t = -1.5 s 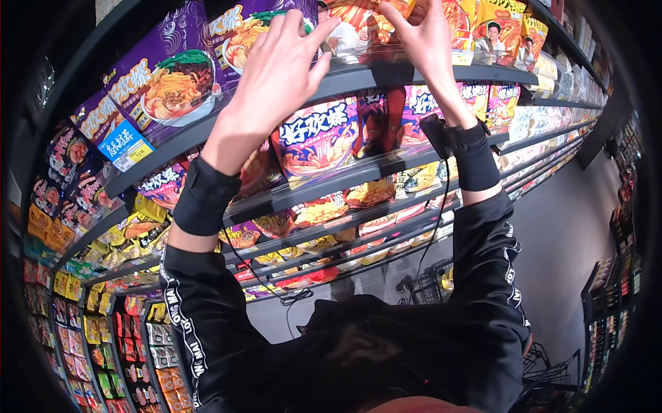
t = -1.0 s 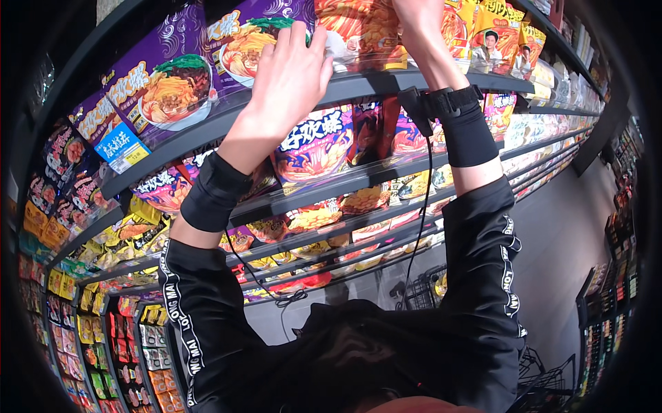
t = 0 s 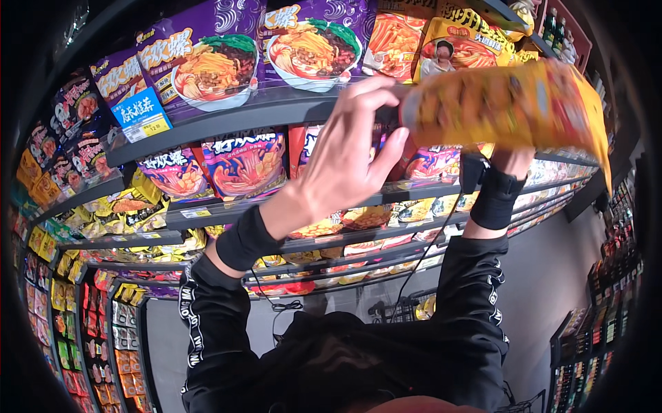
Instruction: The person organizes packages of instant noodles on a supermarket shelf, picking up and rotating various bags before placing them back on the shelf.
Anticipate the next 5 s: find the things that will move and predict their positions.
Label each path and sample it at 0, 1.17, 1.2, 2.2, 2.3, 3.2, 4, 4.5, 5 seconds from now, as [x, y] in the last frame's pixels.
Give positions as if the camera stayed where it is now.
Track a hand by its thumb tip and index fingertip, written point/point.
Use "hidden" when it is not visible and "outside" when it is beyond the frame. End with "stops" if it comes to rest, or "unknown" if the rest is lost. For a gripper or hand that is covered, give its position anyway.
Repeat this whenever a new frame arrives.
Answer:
yellow luosifen noodle bag: [502, 106] [353, 218] [354, 220] [337, 279] [347, 278] [448, 267] [446, 256] [435, 249] [433, 252]
left hand: [400, 132]/[388, 99] [284, 259]/[310, 231] [282, 264]/[308, 234] [273, 309]/[294, 282] [281, 308]/[300, 282] [408, 315]/[408, 294] [410, 281]/[411, 263] [401, 272]/[410, 258] [393, 280]/[403, 262]
right hand: [514, 85]/[516, 63] [378, 248]/[395, 221] [384, 247]/[396, 223] [382, 305]/[392, 279] [389, 308]/[398, 280] [468, 299]/[463, 278] [467, 288]/[469, 266] [456, 282]/[464, 259] [450, 290]/[462, 263]

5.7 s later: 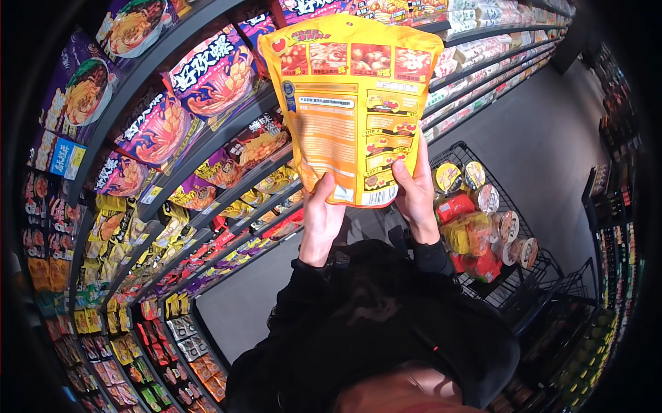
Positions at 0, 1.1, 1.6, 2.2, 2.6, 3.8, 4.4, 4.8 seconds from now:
yellow luosifen noodle bag: [354, 114] [376, 133] [356, 142] [352, 135] [356, 131] [356, 134] [352, 136] [361, 135]
left hand: [324, 172]/[329, 148] [301, 192]/[330, 173] [328, 185]/[329, 175] [305, 188]/[319, 174] [316, 191]/[329, 171] [322, 190]/[319, 170] [321, 187]/[321, 167] [339, 194]/[333, 172]
right hand: [394, 161]/[402, 123] [395, 148]/[392, 131] [388, 161]/[385, 137] [395, 151]/[386, 139] [404, 145]/[393, 135] [397, 166]/[395, 136] [383, 170]/[386, 138] [394, 160]/[390, 143]

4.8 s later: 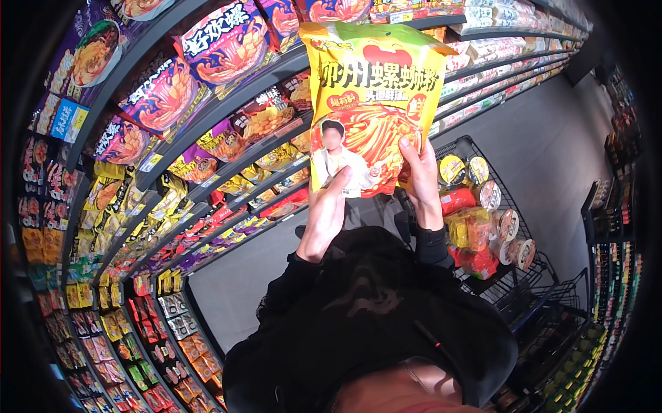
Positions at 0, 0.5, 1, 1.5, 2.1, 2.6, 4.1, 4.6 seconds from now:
yellow luosifen noodle bag: [371, 112] [369, 112] [332, 128] [361, 129] [375, 128] [368, 131] stops
left hand: [345, 168]/[340, 147] [344, 167]/[331, 143] [317, 172]/[343, 161] [352, 181]/[378, 186] [337, 187]/[331, 160] [324, 180]/[331, 166] [370, 227]/[362, 191] [369, 228]/[355, 187]
right hand: [403, 139]/[400, 122] [400, 140]/[399, 124] [385, 182]/[368, 131] [387, 142]/[379, 124] [397, 135]/[397, 121] [404, 150]/[398, 132] [411, 147]/[400, 131] [414, 149]/[404, 131]

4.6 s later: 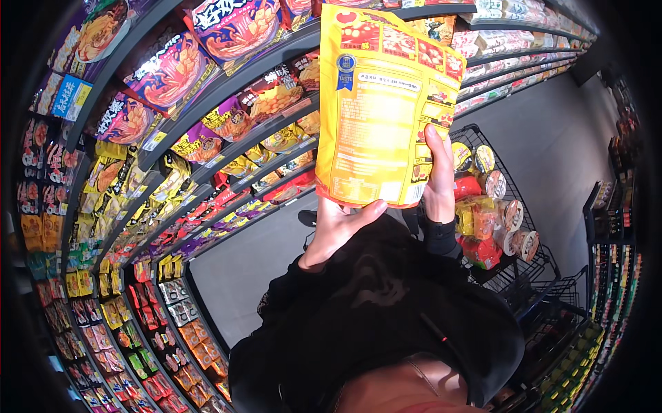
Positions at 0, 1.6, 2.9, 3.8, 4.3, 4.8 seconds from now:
yellow luosifen noodle bag: [384, 108] [397, 99] [395, 102] [385, 101] stops
left hand: [384, 203]/[369, 161] [393, 188]/[383, 154] [390, 188]/[377, 153] unknown

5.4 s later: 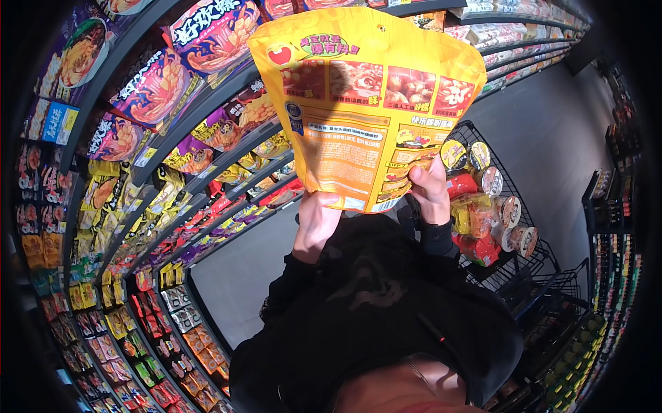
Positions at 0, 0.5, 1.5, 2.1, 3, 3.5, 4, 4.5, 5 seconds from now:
yellow luosifen noodle bag: [364, 116] [363, 119] [363, 117] [363, 104] [351, 84] hidden hidden hidden hidden
left hand: [332, 196]/[334, 159] [328, 200]/[335, 162] [329, 195]/[339, 158] [301, 148]/[324, 132] [335, 156]/[375, 157] [298, 149]/[315, 147] [275, 129]/[288, 128] [162, 40]/[188, 26] unknown
right hand: [411, 171]/[400, 126] [411, 181]/[397, 139] [408, 176]/[398, 131] [410, 162]/[389, 112] [368, 101]/[362, 75] unknown

